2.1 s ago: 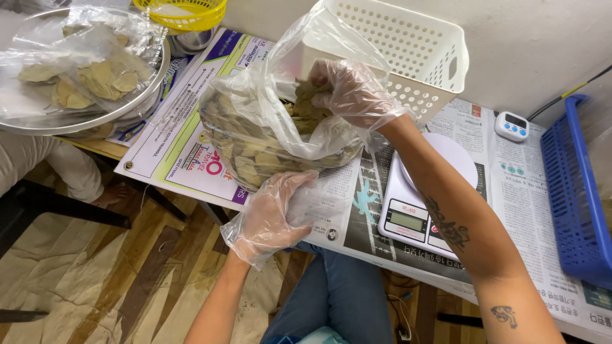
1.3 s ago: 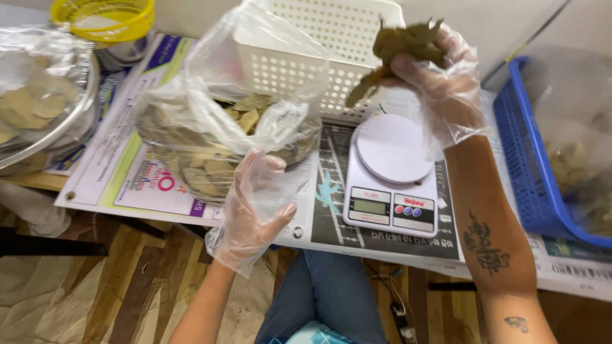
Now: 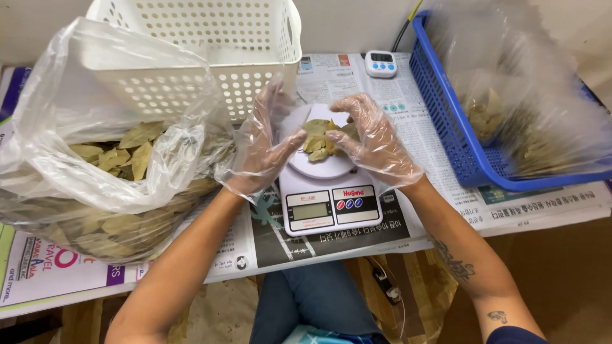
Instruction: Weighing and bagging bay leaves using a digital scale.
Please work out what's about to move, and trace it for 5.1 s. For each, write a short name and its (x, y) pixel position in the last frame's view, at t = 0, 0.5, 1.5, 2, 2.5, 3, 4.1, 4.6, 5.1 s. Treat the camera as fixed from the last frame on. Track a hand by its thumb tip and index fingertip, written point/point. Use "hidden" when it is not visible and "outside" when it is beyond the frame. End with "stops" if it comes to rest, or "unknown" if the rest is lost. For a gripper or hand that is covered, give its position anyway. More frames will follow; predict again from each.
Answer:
small clear plastic bag: (287, 117) (287, 111) (290, 116) (303, 119) (303, 122) (304, 118) (297, 117) (289, 110) (292, 104)
left hand: (308, 131)/(278, 78) (303, 131)/(273, 75) (305, 133)/(279, 80) (313, 140)/(291, 91) (312, 143)/(289, 91) (316, 145)/(296, 97) (310, 131)/(280, 92) (298, 125)/(272, 86) (300, 129)/(267, 89)
right hand: (326, 132)/(330, 105) (366, 154)/(361, 133) (374, 127)/(374, 124) (358, 208)/(353, 199) (329, 239)/(341, 209) (333, 245)/(342, 207) (360, 231)/(371, 196) (311, 156)/(304, 113) (315, 150)/(295, 131)

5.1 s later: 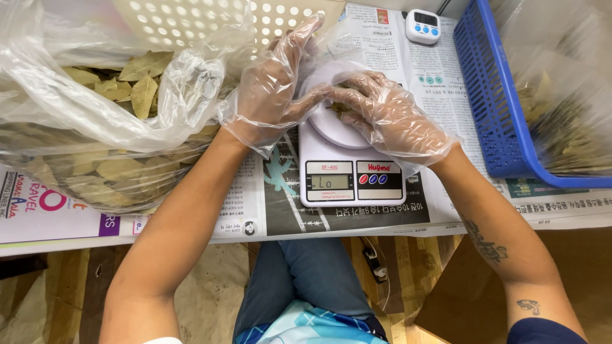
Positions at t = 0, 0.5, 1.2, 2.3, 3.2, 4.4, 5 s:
bunch of dried bay leaves: (342, 103) (352, 104) (344, 103) (350, 100) (389, 55) (365, 61) (353, 62)
small clear plastic bag: (323, 59) (322, 63) (314, 67) (317, 67) (316, 71) (328, 68) (331, 69)
left hand: (327, 90)/(297, 36) (325, 87)/(298, 46) (311, 92)/(294, 50) (313, 105)/(303, 60) (316, 97)/(301, 38) (329, 104)/(316, 33) (329, 97)/(312, 36)
right hand: (344, 115)/(325, 90) (355, 112)/(335, 78) (344, 115)/(322, 85) (350, 116)/(340, 93) (388, 63)/(391, 28) (357, 71)/(376, 47) (360, 59)/(371, 50)

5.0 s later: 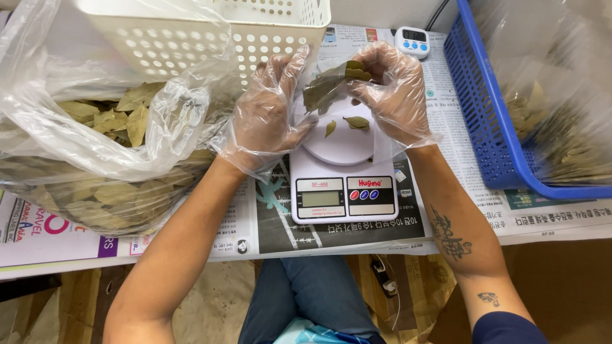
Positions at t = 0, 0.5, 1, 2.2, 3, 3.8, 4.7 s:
bunch of dried bay leaves: (335, 84) (323, 87) (302, 93) (308, 95) (293, 81) (301, 89) (300, 101)
small clear plastic bag: (318, 89) (318, 87) (306, 83) (314, 84) (301, 77) (309, 82) (309, 94)
small bay leaf: (357, 122) (357, 122) (357, 122) (357, 122) hidden hidden (360, 62)
left hand: (318, 116)/(298, 59) (312, 114)/(294, 63) (308, 106)/(295, 62) (325, 114)/(303, 51) (310, 98)/(269, 37) (314, 106)/(292, 46) (314, 121)/(295, 54)
right hand: (341, 81)/(353, 71) (354, 77)/(345, 64) (388, 39)/(385, 57) (336, 95)/(336, 55) (332, 119)/(321, 114) (349, 168)/(321, 162) (358, 58)/(375, 43)

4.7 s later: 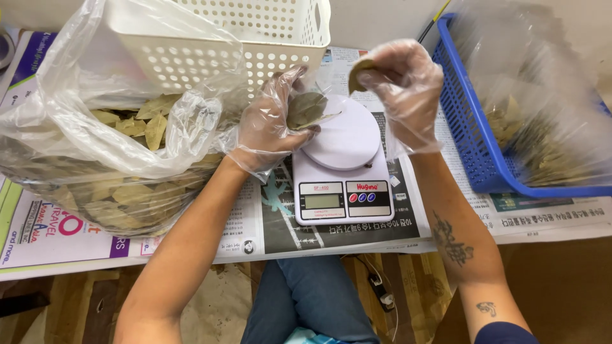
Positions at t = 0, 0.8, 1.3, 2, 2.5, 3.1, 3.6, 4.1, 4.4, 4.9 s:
bunch of dried bay leaves: (306, 109) (311, 108) (312, 110) (335, 90) (337, 89) (324, 103) (331, 97) (333, 98) (328, 96) (331, 108)
small clear plastic bag: (314, 103) (317, 103) (317, 107) (335, 93) (337, 95) (329, 102) (332, 97) (335, 96) (331, 95) (333, 104)
left hand: (317, 127)/(302, 69) (327, 127)/(306, 61) (333, 123)/(307, 64) (328, 120)/(318, 109) (325, 128)/(319, 107) (328, 140)/(327, 118) (323, 105)/(311, 91) (326, 125)/(322, 104) (319, 112)/(311, 99) (332, 131)/(327, 107)
right hand: (358, 71)/(372, 59) (334, 96)/(325, 85) (330, 125)/(316, 97) (359, 89)/(350, 74) (356, 77)/(359, 82) (340, 107)/(339, 104) (348, 105)/(360, 109) (351, 89)/(351, 83) (357, 107)/(353, 106) (342, 113)/(347, 117)

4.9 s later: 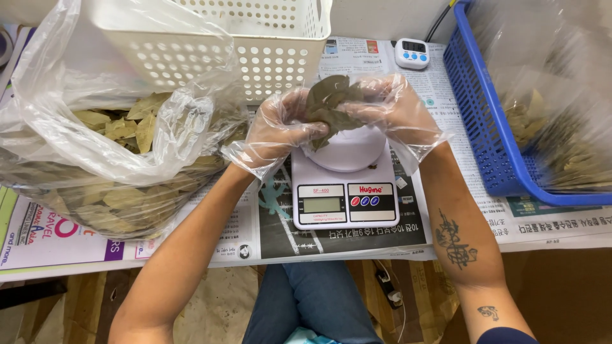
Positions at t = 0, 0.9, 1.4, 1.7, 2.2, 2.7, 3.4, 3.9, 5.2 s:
bunch of dried bay leaves: (332, 107) (332, 102) (327, 100) (324, 93) (306, 79) (305, 80) (315, 89) (313, 96) (317, 95)
small clear plastic bag: (335, 102) (335, 99) (333, 93) (331, 85) (312, 71) (310, 72) (326, 77) (323, 90) (324, 88)
oval bay leaf: hidden hidden hidden hidden (386, 50) (350, 143) stops
left hand: (333, 132)/(328, 106) (331, 132)/(329, 96) (333, 109)/(333, 95) (320, 99)/(319, 89) (296, 84)/(297, 60) (296, 85)/(299, 71) (310, 95)/(308, 87) (319, 103)/(315, 82) (325, 103)/(321, 81)
right hand: (344, 113)/(349, 116) (336, 96)/(356, 105) (345, 104)/(336, 107) (348, 87)/(348, 90) (401, 42)/(395, 57) (353, 113)/(364, 117) (343, 97)/(344, 93) (326, 119)/(329, 97) (329, 98)/(335, 94)

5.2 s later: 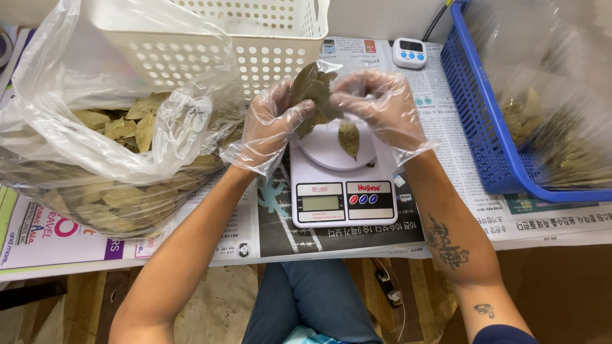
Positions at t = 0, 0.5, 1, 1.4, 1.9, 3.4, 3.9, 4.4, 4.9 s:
bunch of dried bay leaves: (314, 96) (298, 81) (294, 79) (311, 93) (328, 100) (323, 103) stops
small clear plastic bag: (320, 88) (304, 71) (300, 71) (317, 83) (339, 83) (329, 100) (328, 99) stops
broad broken bay leaf: hidden (372, 63) (352, 136) stops
left hand: (322, 103)/(317, 82) (293, 85)/(291, 69) (287, 82)/(285, 74) (321, 122)/(300, 82) (322, 133)/(317, 100) (326, 119)/(330, 109) (327, 104)/(322, 115) (331, 111)/(324, 111) (312, 104)/(317, 108)
right hand: (326, 98)/(332, 94) (385, 56)/(387, 56) (364, 67)/(363, 67) (347, 94)/(351, 91) (361, 82)/(355, 89) (328, 103)/(337, 110) (324, 99)/(338, 105) (323, 97)/(344, 106) (337, 96)/(339, 106)

